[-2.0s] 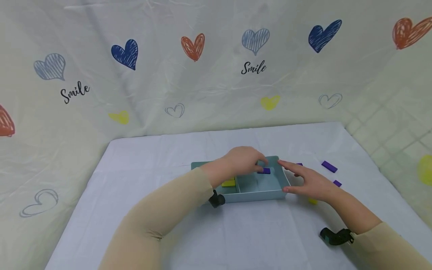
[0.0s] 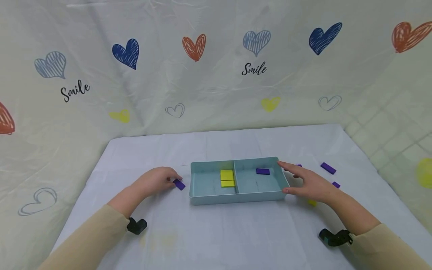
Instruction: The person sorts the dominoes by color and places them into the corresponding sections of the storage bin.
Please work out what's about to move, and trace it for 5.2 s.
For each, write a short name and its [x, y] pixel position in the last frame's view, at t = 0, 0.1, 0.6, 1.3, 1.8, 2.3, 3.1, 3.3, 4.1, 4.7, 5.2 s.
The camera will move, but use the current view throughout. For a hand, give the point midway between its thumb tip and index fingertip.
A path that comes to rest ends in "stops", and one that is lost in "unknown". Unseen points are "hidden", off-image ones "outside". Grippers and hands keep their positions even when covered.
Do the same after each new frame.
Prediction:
purple domino: [179, 184] [179, 184] [178, 184] [174, 170] [197, 164] [247, 170] [267, 184] [267, 186] [268, 180] stops
left hand: [182, 184] [183, 184] [181, 187] [178, 174] [201, 168] [250, 173] [270, 186] [271, 188] [273, 181] [272, 173] [252, 160]

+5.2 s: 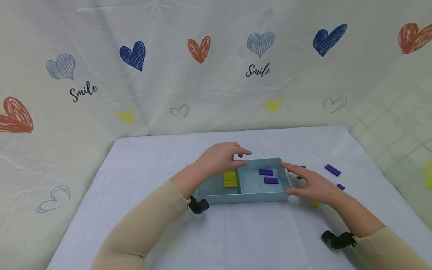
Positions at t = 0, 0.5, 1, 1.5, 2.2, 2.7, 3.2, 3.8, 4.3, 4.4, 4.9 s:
left hand: [255, 161] [221, 161] [195, 174] [199, 180] [201, 183] stops
right hand: [290, 178] [289, 178] [289, 178] [289, 178] [289, 178] [290, 177] [302, 174] [333, 169] [338, 170] stops

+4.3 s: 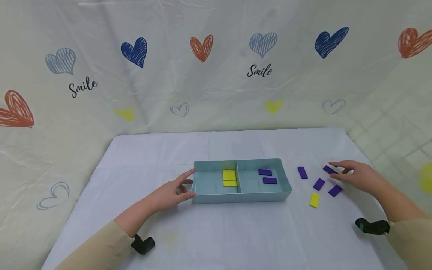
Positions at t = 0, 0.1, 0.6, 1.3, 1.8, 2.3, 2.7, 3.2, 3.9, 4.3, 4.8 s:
purple domino: [331, 171] [331, 171] [330, 170] [324, 160] [291, 159] [263, 171] [260, 178] [254, 178] [251, 175] stops
right hand: [336, 171] [337, 172] [337, 173] [329, 163] [298, 162] [270, 174] [266, 180] [260, 181] [258, 178] stops

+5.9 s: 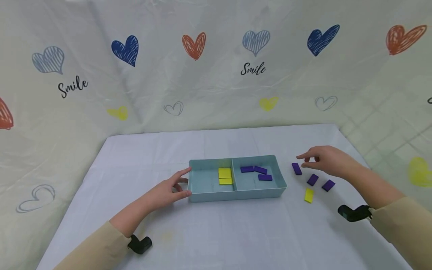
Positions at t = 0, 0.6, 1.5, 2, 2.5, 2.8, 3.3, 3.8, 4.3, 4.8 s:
purple domino: [296, 169] [296, 169] [299, 167] [293, 157] [265, 164] [253, 173] [251, 178] stops
right hand: [306, 164] [301, 169] [304, 168] [299, 160] [272, 167] [260, 176] [257, 180] [265, 179] [270, 174] [294, 171]

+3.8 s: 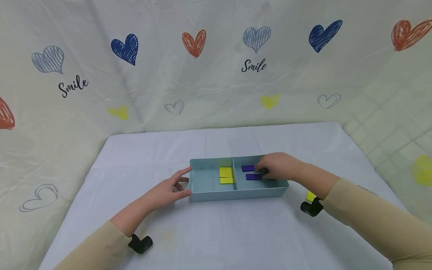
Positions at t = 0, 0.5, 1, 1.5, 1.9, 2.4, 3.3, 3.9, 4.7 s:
purple domino: [314, 180] [314, 180] [314, 180] [314, 180] [315, 179] [315, 177] [296, 160] [258, 167] [250, 177]
right hand: [266, 177] [272, 172] [295, 170] [317, 178] [321, 180] [320, 180] [303, 164] [265, 171] [259, 178]

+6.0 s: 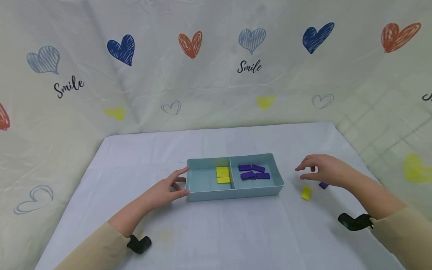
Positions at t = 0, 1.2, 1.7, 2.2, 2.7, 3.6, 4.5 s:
purple domino: [324, 184] [325, 182] [324, 181] [319, 168] [293, 157] [254, 172] [255, 173]
right hand: [305, 177] [332, 185] [331, 185] [326, 172] [300, 161] [261, 174] [272, 168]

